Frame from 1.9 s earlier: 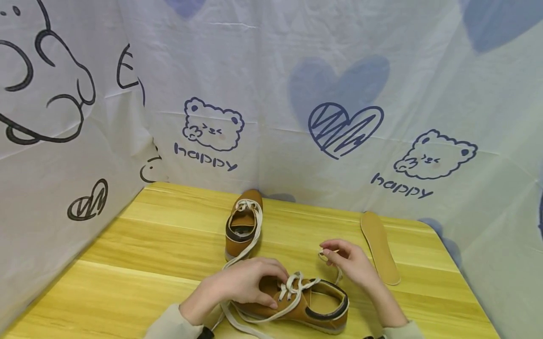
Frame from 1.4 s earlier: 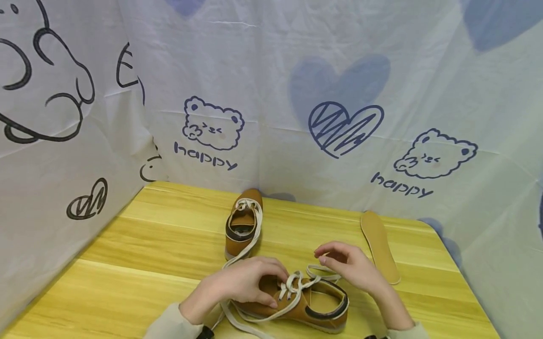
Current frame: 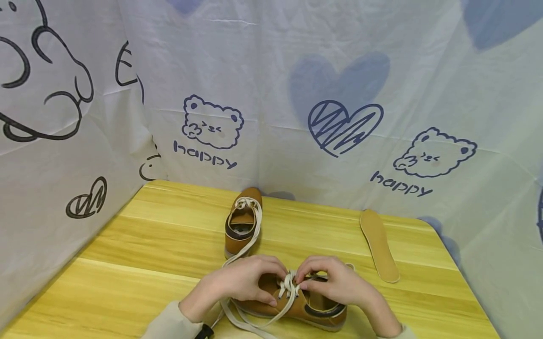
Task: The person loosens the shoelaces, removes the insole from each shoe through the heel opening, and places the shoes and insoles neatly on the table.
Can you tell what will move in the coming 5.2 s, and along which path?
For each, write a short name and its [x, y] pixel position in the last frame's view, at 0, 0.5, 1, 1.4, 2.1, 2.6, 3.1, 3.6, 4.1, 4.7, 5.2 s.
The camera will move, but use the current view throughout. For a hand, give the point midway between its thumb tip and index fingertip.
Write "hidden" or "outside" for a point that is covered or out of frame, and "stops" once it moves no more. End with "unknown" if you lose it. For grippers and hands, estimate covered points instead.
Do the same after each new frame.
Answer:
right hand: [294, 279] [295, 275] [297, 272] [295, 278] [298, 270] [295, 275] [298, 270] [301, 266] [298, 274] [301, 267] [308, 263]

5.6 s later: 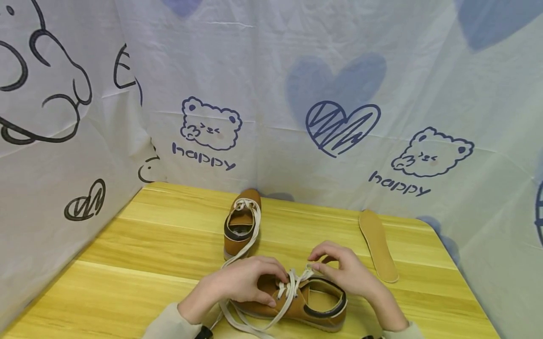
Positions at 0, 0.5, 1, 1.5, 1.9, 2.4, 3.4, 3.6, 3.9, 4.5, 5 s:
right hand: [306, 260] [301, 272] [304, 271] [315, 263] [318, 266] [306, 267] [312, 268] [319, 264] [323, 265] [315, 263] [303, 275]

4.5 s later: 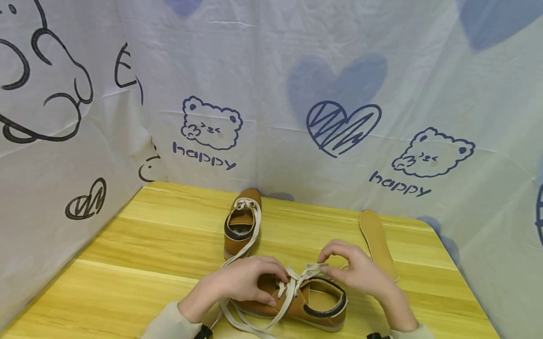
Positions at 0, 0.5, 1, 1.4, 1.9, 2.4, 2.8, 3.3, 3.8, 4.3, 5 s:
right hand: [315, 262] [303, 275] [307, 273] [322, 264] [329, 262] [326, 262] [314, 262] [306, 273] [311, 271] [324, 262] [330, 263]

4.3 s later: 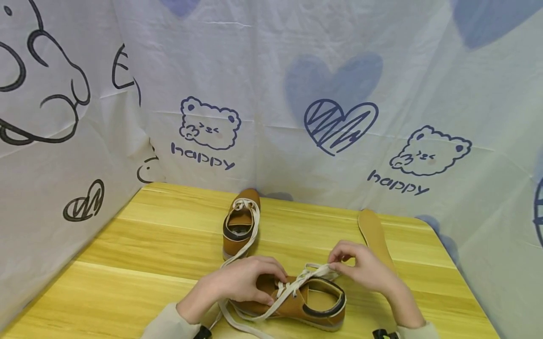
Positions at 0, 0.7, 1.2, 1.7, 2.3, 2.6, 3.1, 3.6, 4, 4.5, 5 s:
white shoelace: [305, 276] [306, 276] [312, 270] [308, 271] [311, 268] [315, 266] [317, 266] [316, 267] [312, 267] stops
right hand: [324, 261] [329, 262] [315, 256] [308, 267] [317, 261] [328, 255] [339, 251] [333, 250] [317, 257] [305, 269] [312, 266]

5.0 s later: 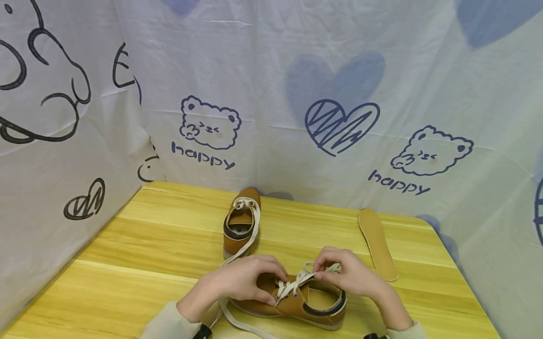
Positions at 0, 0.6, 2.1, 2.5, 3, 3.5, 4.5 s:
brown leather shoe: [290, 300] [291, 300] [291, 299] [292, 299] [306, 293] [303, 283] [294, 260]
white shoelace: [302, 278] [316, 270] [304, 234] stops
left hand: [280, 286] [280, 286] [281, 286] [282, 286] [288, 274] [292, 274] [285, 247]
right hand: [310, 269] [334, 250] [307, 271] [309, 272] [325, 275] [321, 273] [298, 253]

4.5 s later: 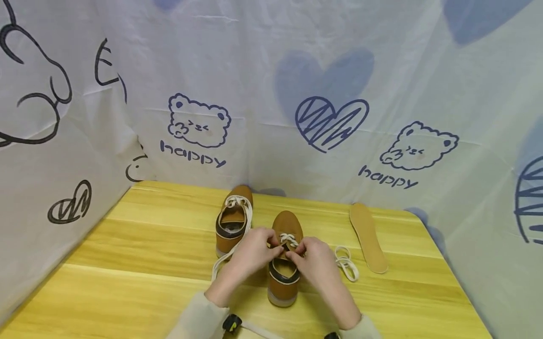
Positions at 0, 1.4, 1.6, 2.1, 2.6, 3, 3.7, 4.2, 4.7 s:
brown leather shoe: [286, 257] [292, 249] [291, 253] [291, 261] [292, 262] [292, 263] [292, 263] [300, 273] [296, 282]
left hand: [278, 245] [265, 235] [267, 236] [273, 244] [278, 239] [283, 219] [275, 239] [276, 256] [272, 275]
right hand: [290, 250] [318, 240] [314, 239] [307, 246] [304, 247] [298, 263] [295, 279] [319, 286] [332, 274]

